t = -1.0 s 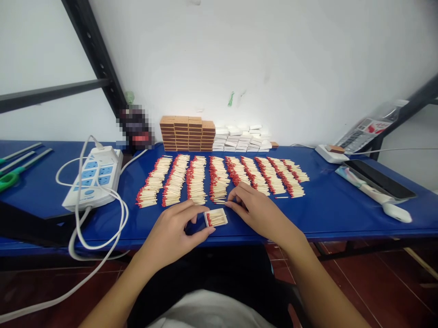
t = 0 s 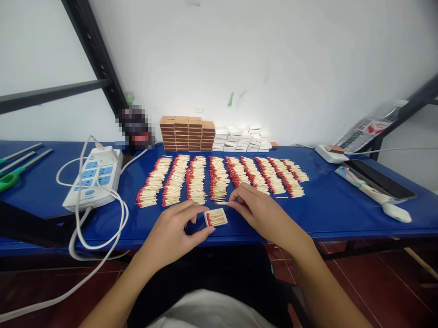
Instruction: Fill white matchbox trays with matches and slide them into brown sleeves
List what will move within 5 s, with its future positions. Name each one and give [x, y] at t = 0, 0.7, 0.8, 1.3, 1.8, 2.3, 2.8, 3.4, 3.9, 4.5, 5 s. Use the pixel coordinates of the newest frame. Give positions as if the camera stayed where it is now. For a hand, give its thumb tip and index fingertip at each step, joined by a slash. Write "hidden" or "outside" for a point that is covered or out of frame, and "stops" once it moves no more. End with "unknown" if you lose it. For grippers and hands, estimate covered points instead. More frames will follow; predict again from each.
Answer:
red-tipped match: [222, 203] [216, 213] hidden hidden hidden hidden hidden hidden hidden hidden hidden
right hand: [231, 202]/[233, 207] [225, 216]/[224, 220] [224, 216]/[223, 220] [227, 201]/[227, 205] [225, 200]/[227, 204] [228, 201]/[226, 202] [230, 202]/[231, 207] [233, 199]/[234, 205] [229, 201]/[230, 207] [229, 203]/[231, 209] [225, 199]/[222, 200]

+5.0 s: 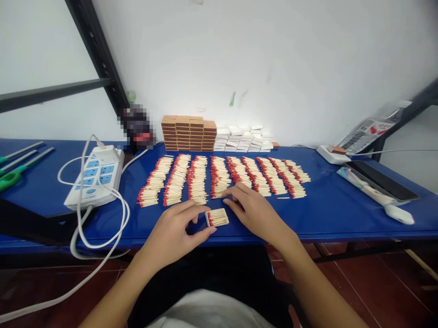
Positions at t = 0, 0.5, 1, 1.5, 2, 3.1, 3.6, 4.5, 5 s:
red-tipped match: hidden [220, 201] [218, 212] hidden hidden hidden hidden hidden hidden
right hand: [227, 199]/[223, 200] [226, 200]/[227, 204] [227, 209]/[227, 213] [227, 201]/[223, 199] [228, 200]/[228, 204] [227, 198]/[227, 202] [227, 196]/[224, 198] [227, 200]/[228, 203] [227, 201]/[229, 204]

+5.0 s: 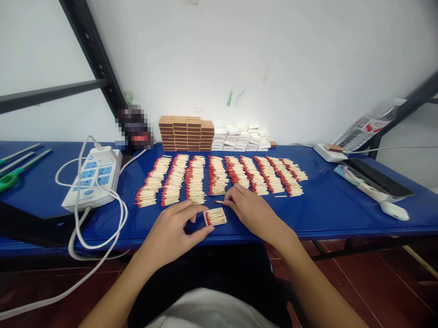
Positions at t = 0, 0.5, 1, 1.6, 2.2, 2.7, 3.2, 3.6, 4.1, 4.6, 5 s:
red-tipped match: [220, 202] [215, 212] hidden hidden hidden hidden hidden hidden hidden hidden hidden
red-tipped match: hidden hidden hidden hidden [224, 197] [225, 199] [226, 200] [222, 207] [216, 216] hidden hidden
right hand: [225, 200]/[227, 204] [222, 208]/[223, 211] [221, 212]/[220, 214] [226, 197]/[225, 198] [232, 195]/[232, 200] [234, 198]/[235, 204] [234, 200]/[235, 206] [232, 206]/[234, 211] [225, 217]/[224, 220] [231, 201]/[233, 204] [230, 200]/[231, 205]

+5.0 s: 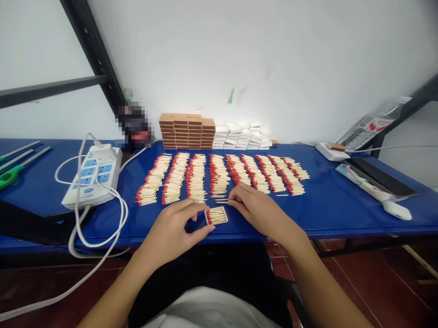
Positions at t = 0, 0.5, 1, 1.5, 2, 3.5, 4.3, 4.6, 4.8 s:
red-tipped match: [222, 201] [221, 201] [218, 212] hidden hidden hidden hidden hidden hidden
red-tipped match: hidden hidden hidden hidden hidden hidden [221, 199] [216, 212] hidden
right hand: [231, 199]/[232, 204] [229, 198]/[229, 202] [228, 211]/[228, 215] [227, 200]/[225, 201] [226, 197]/[227, 201] [228, 194]/[221, 193] [228, 197]/[228, 202] [223, 211]/[223, 214] [224, 201]/[222, 204]

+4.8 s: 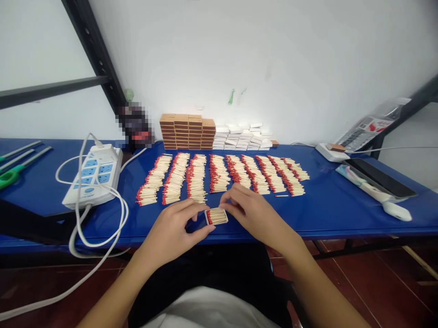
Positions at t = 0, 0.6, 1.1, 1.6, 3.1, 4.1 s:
red-tipped match: hidden [219, 198] [219, 198] [219, 200] [217, 211] hidden
right hand: [224, 201]/[222, 205] [228, 194]/[228, 199] [228, 198]/[227, 202] [227, 200]/[226, 204] [225, 211]/[226, 214] [222, 201]/[222, 206]

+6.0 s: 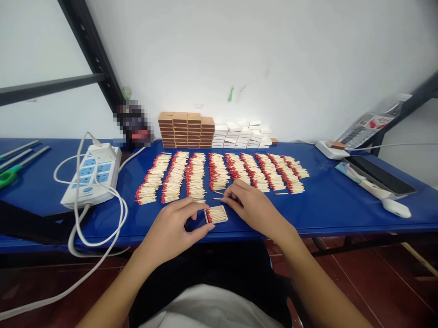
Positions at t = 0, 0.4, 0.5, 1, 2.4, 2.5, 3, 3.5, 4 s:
red-tipped match: [218, 199] [219, 194] [219, 194] [216, 210] hidden hidden hidden hidden hidden
right hand: [225, 197]/[227, 201] [226, 193]/[227, 196] [226, 193]/[227, 197] [224, 209]/[225, 213] [220, 209]/[220, 214] [220, 210]/[221, 214] [221, 210]/[221, 214] [219, 210]/[219, 214] [251, 170]/[257, 177]

